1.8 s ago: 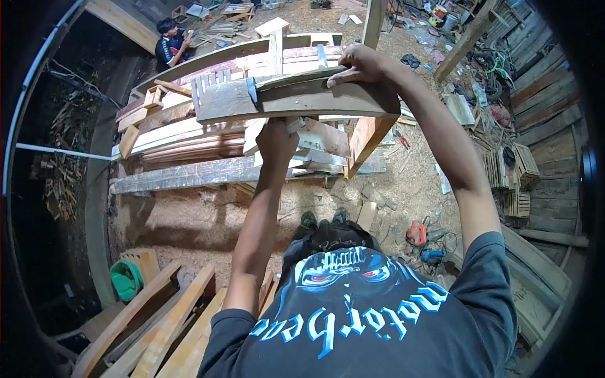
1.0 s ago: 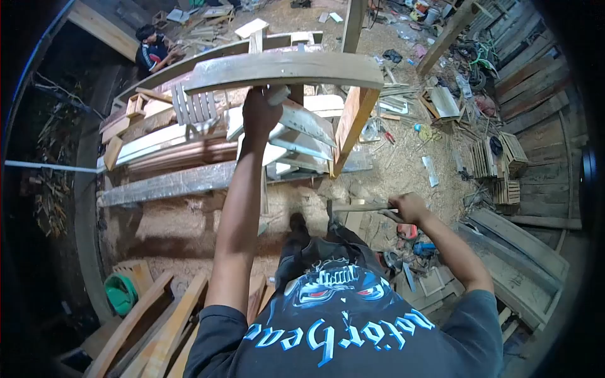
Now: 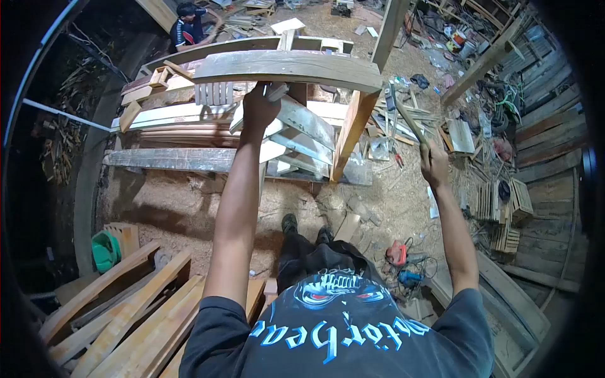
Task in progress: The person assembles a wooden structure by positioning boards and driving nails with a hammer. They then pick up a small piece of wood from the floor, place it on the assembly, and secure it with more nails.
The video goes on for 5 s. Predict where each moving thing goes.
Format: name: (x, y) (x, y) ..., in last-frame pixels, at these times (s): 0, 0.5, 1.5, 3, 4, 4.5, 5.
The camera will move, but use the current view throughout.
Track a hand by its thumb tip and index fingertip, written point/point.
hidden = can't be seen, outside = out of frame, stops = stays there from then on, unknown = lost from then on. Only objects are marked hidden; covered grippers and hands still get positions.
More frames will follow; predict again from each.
hammer with wooden handle: (408, 121) (385, 184) (357, 171) hidden hidden (344, 173) (385, 185)
left hand: (280, 91)/(273, 78) (278, 83)/(270, 74) (271, 127)/(264, 104) (272, 118)/(264, 86) (272, 116)/(265, 86) (275, 117)/(267, 86) (274, 121)/(263, 94)
right hand: (419, 144)/(425, 152) (397, 184)/(406, 184) (338, 175)/(345, 176) (333, 165)/(340, 167) (330, 169)/(341, 170) (331, 171)/(340, 172) (356, 199)/(352, 204)

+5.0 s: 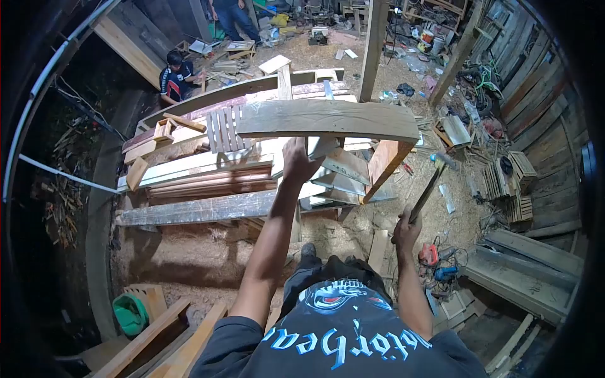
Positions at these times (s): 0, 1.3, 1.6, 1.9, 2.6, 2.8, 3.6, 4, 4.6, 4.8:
hammer with wooden handle: (427, 189) (408, 159) (408, 150) (408, 152) (411, 153) (410, 155) (409, 151) (409, 154) (406, 152) (407, 147)
left hand: (323, 155)/(308, 131) (331, 165)/(311, 130) (333, 164)/(310, 132) (334, 164)/(314, 130) (329, 169)/(303, 142) (334, 170)/(309, 142) (328, 171)/(302, 142) (330, 170)/(301, 143) (322, 159)/(313, 139) (324, 151)/(314, 132)
right hand: (407, 207)/(403, 213) (389, 159)/(397, 152) (390, 151)/(396, 145) (391, 153)/(396, 146) (393, 156)/(402, 148) (390, 158)/(399, 151) (390, 160)/(400, 152) (390, 160)/(399, 153) (388, 154)/(393, 147) (388, 147)/(394, 142)

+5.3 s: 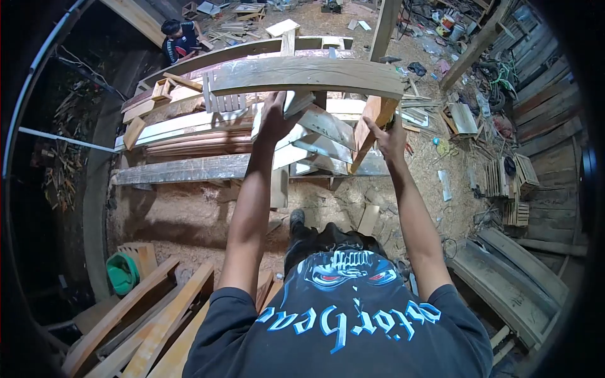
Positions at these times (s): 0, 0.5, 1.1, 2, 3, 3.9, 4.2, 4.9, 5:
hammer with wooden handle: (393, 121) (392, 128) (393, 130) (425, 169) (398, 143) (369, 139) stops
left hand: (304, 109)/(293, 86) (309, 119)/(291, 90) (305, 127)/(284, 104) (356, 193)/(340, 166) (387, 159)/(386, 153) (375, 155)/(371, 153) (394, 148)/(390, 145) (435, 132)/(431, 129) (430, 132)/(425, 129)
right hand: (370, 119)/(384, 115) (368, 121)/(382, 118) (368, 132)/(386, 127) (407, 189)/(409, 184) (402, 158)/(402, 156) (381, 143)/(381, 139) (414, 142)/(413, 137) (443, 124)/(441, 122) (440, 122)/(437, 119)

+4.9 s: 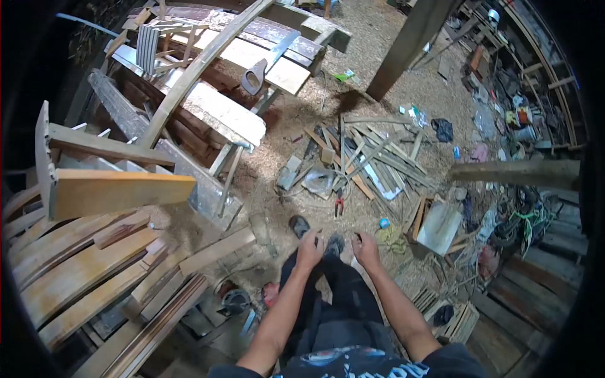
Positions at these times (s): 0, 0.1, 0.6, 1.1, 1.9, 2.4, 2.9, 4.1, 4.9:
hammer with wooden handle: (230, 178) (230, 178) (230, 178) (230, 178) (230, 178) (230, 178) (230, 178) (232, 176) (94, 263)
small bunch of nails: hidden hidden hidden hidden (341, 193) (340, 271) (252, 303) (162, 253) (19, 166)
left hand: (320, 236)/(319, 227) (321, 227)/(320, 218) (321, 184)/(320, 177) (317, 180)/(314, 176) (342, 194)/(339, 193) (341, 277)/(340, 267) (258, 304)/(256, 297) (167, 254)/(168, 250) (19, 169)/(18, 164)
right hand: (352, 235)/(355, 228) (354, 227)/(356, 220) (329, 182)/(324, 179) (322, 178)/(320, 176) (350, 191)/(348, 191) (345, 271)/(344, 267) (256, 307)/(255, 301) (215, 204)/(229, 201) (86, 260)/(95, 262)

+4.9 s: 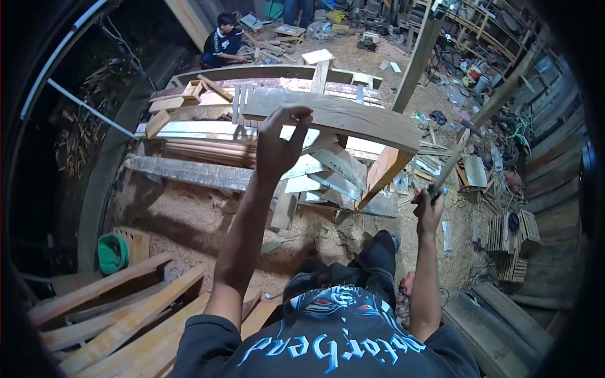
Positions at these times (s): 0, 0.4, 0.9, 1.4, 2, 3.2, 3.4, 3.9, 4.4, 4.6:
hammer with wooden handle: (452, 161) (426, 113) (378, 92) (361, 90) (447, 122) (433, 120) (441, 125) (445, 155) (458, 143) (454, 148)
small bunch of nails: (301, 117) (335, 98) (330, 101) (331, 104) (405, 121) (408, 123) stops
left hand: (309, 118)/(306, 111) (340, 101)/(340, 98) (335, 104)/(336, 100) (338, 104)/(338, 100) (410, 123)/(410, 119) (412, 126)/(410, 120) (413, 128)/(412, 124) (408, 129)/(404, 126) stops
right hand: (433, 185)/(431, 189) (415, 140)/(412, 145) (381, 130)/(381, 130) (363, 130)/(362, 126) (430, 148)/(430, 155) (434, 152)/(432, 154) (444, 162)/(444, 158) (455, 194)/(460, 166) (465, 188)/(471, 158) (466, 185)/(471, 156)

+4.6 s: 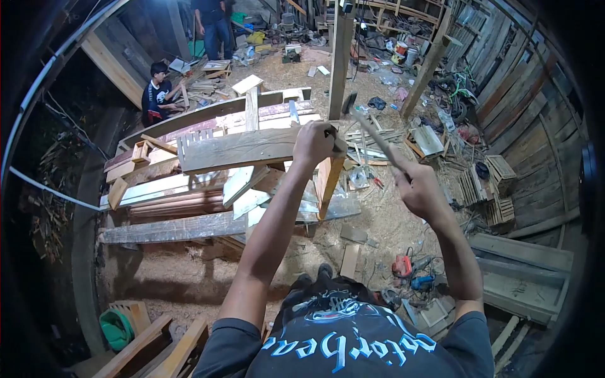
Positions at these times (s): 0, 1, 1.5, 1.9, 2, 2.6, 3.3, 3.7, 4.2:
hammer with wooden handle: (377, 139) (388, 128) (372, 146) (371, 144) (370, 150) (373, 141) (382, 129) (384, 140) (381, 136)
right hand: (396, 170)/(393, 141) (403, 175)/(401, 144) (392, 183)/(388, 154) (394, 185)/(390, 153) (394, 189)/(387, 157) (393, 183)/(388, 153) (400, 172)/(397, 143) stops

